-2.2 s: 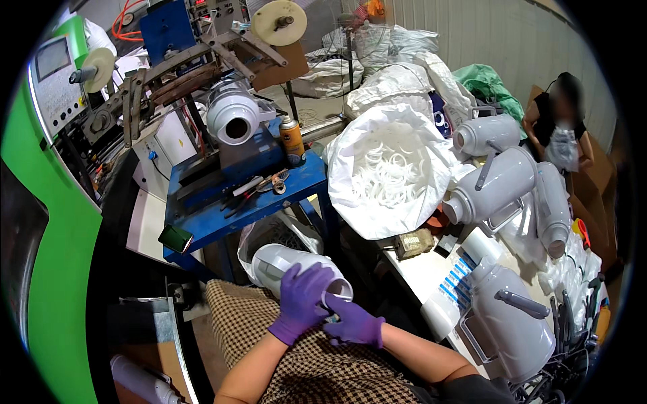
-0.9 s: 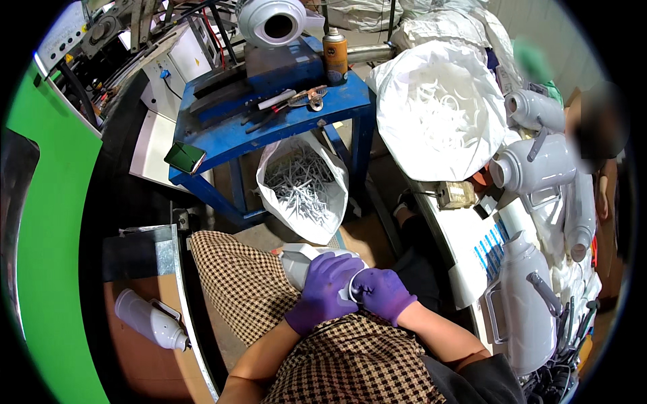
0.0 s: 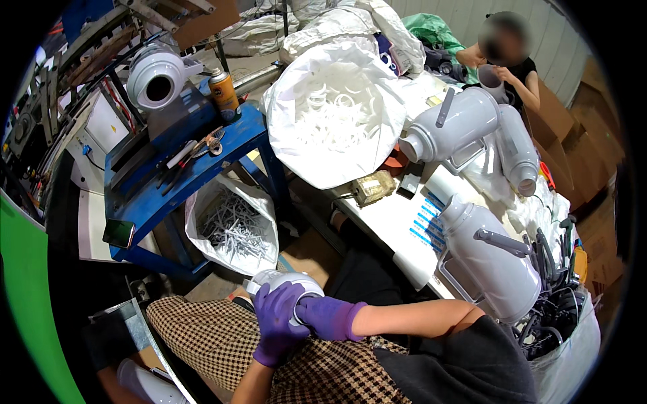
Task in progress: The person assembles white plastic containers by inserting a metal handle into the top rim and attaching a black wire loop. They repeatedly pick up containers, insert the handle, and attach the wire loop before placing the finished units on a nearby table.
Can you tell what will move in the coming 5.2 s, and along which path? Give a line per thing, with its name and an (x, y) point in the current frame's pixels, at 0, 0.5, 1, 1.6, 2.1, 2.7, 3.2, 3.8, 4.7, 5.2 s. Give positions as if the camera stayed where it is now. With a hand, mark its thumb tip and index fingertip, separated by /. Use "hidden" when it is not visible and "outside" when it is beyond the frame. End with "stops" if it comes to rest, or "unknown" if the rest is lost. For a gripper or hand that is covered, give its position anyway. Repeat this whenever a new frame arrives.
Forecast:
white plastic flask shell: (281, 290) (312, 229) (374, 230) (372, 234) (304, 251) (94, 271) (143, 61) (95, 72) stops
white plastic flask shell: (156, 78) (156, 78) (156, 78) (156, 78) (156, 78) (163, 129) (252, 319) (290, 319) (266, 293) (259, 283)
white plastic flask shell with grey handle: (490, 258) (490, 258) (490, 258) (490, 258) (490, 258) (490, 258) (490, 258) (490, 258) (545, 225) (586, 175)
small blue and white sticker: hidden hidden hidden (388, 200) (367, 172) hidden hidden hidden hidden hidden
left hand: (312, 317)/(298, 291) (320, 349)/(335, 334) (351, 328)/(379, 325) (350, 319)/(377, 319) (304, 332)/(243, 284) (127, 348)/(100, 323) (172, 106)/(179, 81) (270, 336)/(271, 313) (249, 282)/(245, 255) (234, 265)/(225, 242)
right hand: (310, 322)/(300, 318) (417, 237)/(423, 224) (413, 238)/(417, 231) (397, 198)/(401, 192) (380, 148)/(377, 147) (207, 185)/(210, 167) (276, 307)/(274, 283) (320, 167)/(327, 139) (547, 165)/(548, 161) (553, 209)/(554, 198)

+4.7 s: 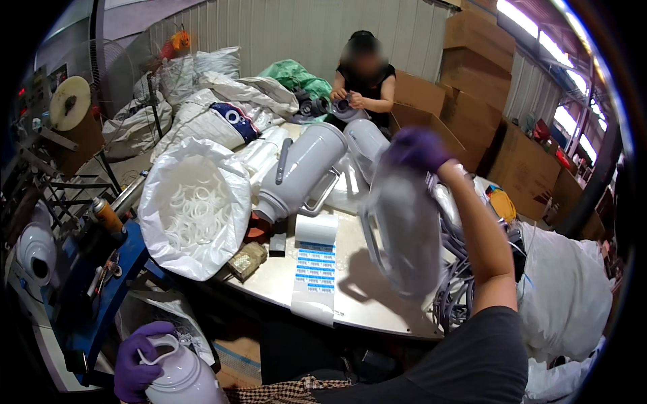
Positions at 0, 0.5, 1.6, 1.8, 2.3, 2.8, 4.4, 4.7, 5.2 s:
white plastic flask shell: (182, 376) (177, 371) (190, 381) (182, 383) outside (141, 402) (154, 388) (184, 354) (426, 113)
white plastic flask shell with grey handle: (404, 224) (449, 142) (408, 185) stops
grey loop handle: hidden hidden (395, 229) (388, 105) (79, 281) (84, 265) (107, 273) (133, 216) hidden
left hand: (166, 371)/(156, 352) (150, 361)/(140, 346) (121, 332)/(130, 326) (127, 323)/(135, 317) (109, 348)/(125, 321) (110, 340)/(118, 313) (106, 348)/(110, 326) (107, 343)/(109, 323) (127, 386)/(123, 374)
right hand: (404, 159)/(407, 153) (442, 186)/(440, 175) (419, 202)/(418, 199) (404, 167)/(401, 155) (132, 305)/(125, 299) (136, 289)/(140, 303) (154, 269)/(136, 305) (189, 260)/(173, 255) (413, 148)/(433, 127)

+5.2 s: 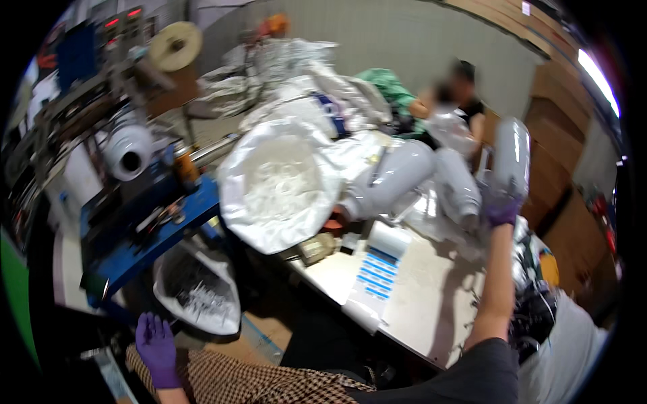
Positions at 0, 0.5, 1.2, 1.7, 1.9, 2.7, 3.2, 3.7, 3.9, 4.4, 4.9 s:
white plastic flask shell: (508, 162) (500, 158) (466, 146) stops
white plastic flask shell: outside outside outside outside outside (134, 395) (125, 354) (192, 304) (158, 298) (186, 332) (255, 353)
left hand: (139, 325)/(141, 314) outside outside unknown

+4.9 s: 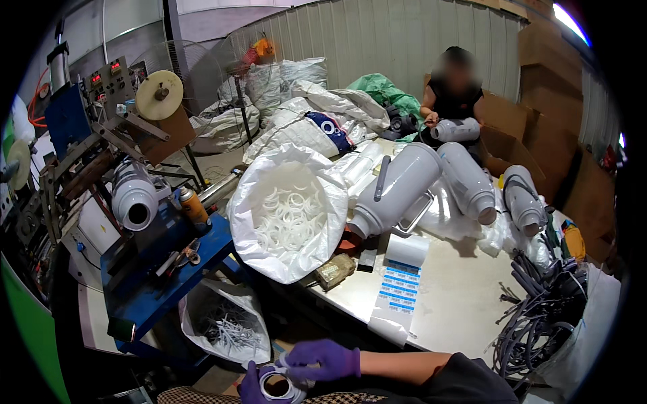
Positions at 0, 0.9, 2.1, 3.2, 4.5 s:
white plastic flask shell: (280, 382) (287, 380) (274, 344) (342, 316) (316, 321)
white plastic ring: (284, 361) (293, 382) hidden hidden hidden
small blue and white sticker: hidden hidden hidden (356, 281) (342, 266)
left hand: (293, 400)/(249, 364) (317, 395)/(286, 361) (299, 399)/(307, 389) (336, 390)/(363, 389) outside/(273, 371)
right hand: (294, 373)/(287, 363) (297, 391)/(296, 389) (385, 327)/(386, 317) (364, 278)/(361, 276) (338, 248)/(343, 255)

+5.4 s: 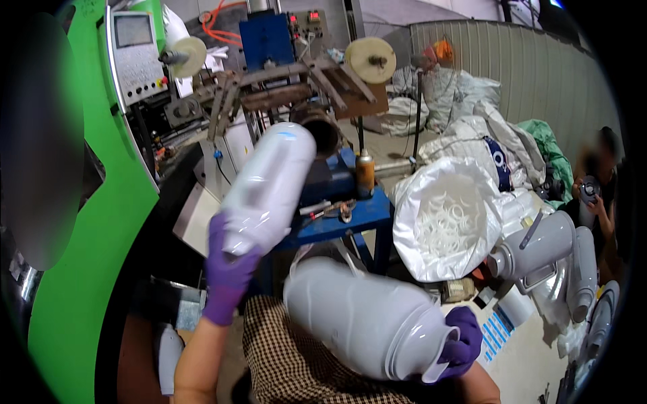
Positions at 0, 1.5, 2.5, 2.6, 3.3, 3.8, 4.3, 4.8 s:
white plastic flask shell: (366, 321) (323, 339) (340, 342) (346, 343) (358, 339) (348, 341) (378, 336) (362, 314)
white plastic flask shell: (268, 189) hidden (312, 137) stops
grey loop handle: hidden hidden (515, 312) (517, 303) (399, 188) (284, 368) (400, 195) (301, 264)
left hand: (250, 252)/(230, 216) (328, 293)/(326, 280) (323, 261)/(337, 259) (332, 261)/(343, 258) (347, 266)/(365, 260) (345, 271)/(362, 266) (365, 257)/(362, 231) (348, 257)/(368, 243)

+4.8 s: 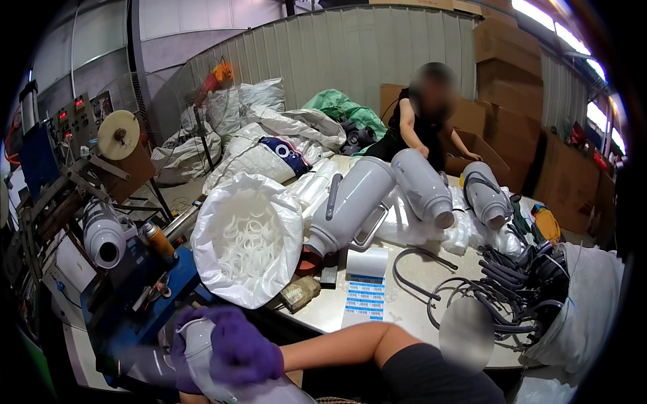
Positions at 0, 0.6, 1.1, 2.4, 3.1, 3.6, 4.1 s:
white plastic flask shell: (227, 369) (260, 377) (272, 375) (355, 215) (444, 176) stops
grey loop handle: (136, 364) (179, 271) (195, 265) (393, 198) hidden hidden (465, 174)
left hand: (179, 331)/(189, 308) (196, 322)/(207, 307) (162, 346)/(154, 321) (189, 370)/(188, 360) (228, 383)/(231, 377) (234, 390)/(235, 385) outside
right hand: (221, 368)/(217, 360) (225, 307)/(212, 296) (239, 293)/(210, 309) (437, 220)/(420, 206) (389, 359)/(382, 336) (388, 362)/(382, 343) (396, 357)/(393, 346)

